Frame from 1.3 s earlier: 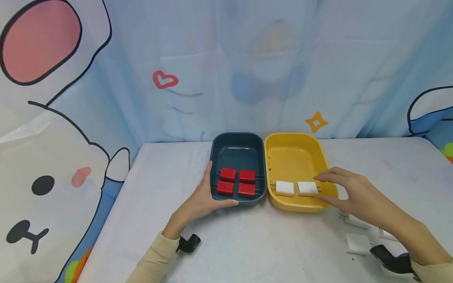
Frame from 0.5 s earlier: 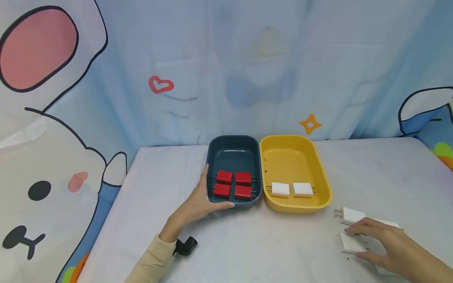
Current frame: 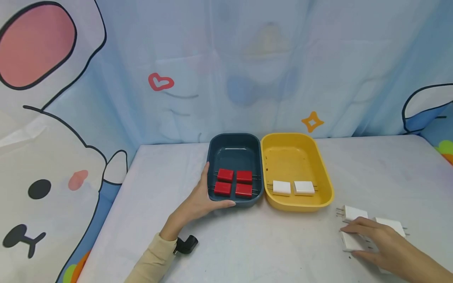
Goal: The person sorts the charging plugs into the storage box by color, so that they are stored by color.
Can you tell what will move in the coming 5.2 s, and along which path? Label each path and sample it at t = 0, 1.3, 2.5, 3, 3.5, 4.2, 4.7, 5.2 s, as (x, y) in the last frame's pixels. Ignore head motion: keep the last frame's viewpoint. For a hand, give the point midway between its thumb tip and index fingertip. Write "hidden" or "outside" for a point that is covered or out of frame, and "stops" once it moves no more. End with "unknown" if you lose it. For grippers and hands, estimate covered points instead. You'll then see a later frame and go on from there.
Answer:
white charging plug: (353, 241) (343, 200) (301, 170) stops
right hand: (354, 240) (345, 201) (305, 172) (305, 173) (303, 173) (346, 190) (357, 214) (357, 213)

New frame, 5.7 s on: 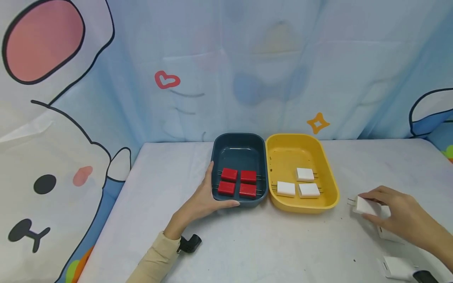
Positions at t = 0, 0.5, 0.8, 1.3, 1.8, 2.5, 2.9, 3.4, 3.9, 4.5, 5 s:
white charging plug: (366, 207) (340, 165) (306, 155) (289, 167) (285, 171) stops
white charging plug: (390, 233) (390, 233) (390, 233) (390, 233) (390, 233) (390, 233) (390, 233) (390, 233) (393, 231) (390, 230) (366, 183)
right hand: (371, 205) (342, 166) (311, 158) (294, 167) (289, 172) (289, 173) (312, 172) (375, 209) (393, 231) (390, 229) (363, 182)

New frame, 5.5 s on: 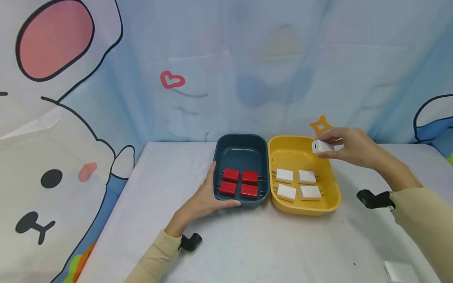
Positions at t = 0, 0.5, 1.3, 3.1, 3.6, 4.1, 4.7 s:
white charging plug: (323, 147) (305, 151) (303, 161) stops
white charging plug: (401, 272) (401, 272) hidden hidden hidden hidden (330, 169)
right hand: (327, 149) (311, 152) (308, 162) unknown

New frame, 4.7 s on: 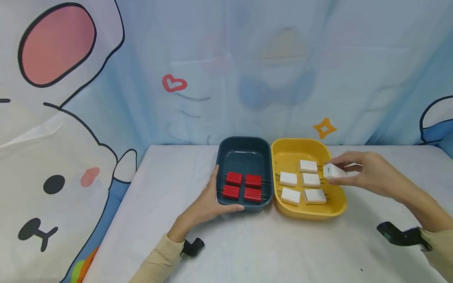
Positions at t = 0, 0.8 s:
white charging plug: (335, 172) (291, 157)
right hand: (336, 172) (296, 156)

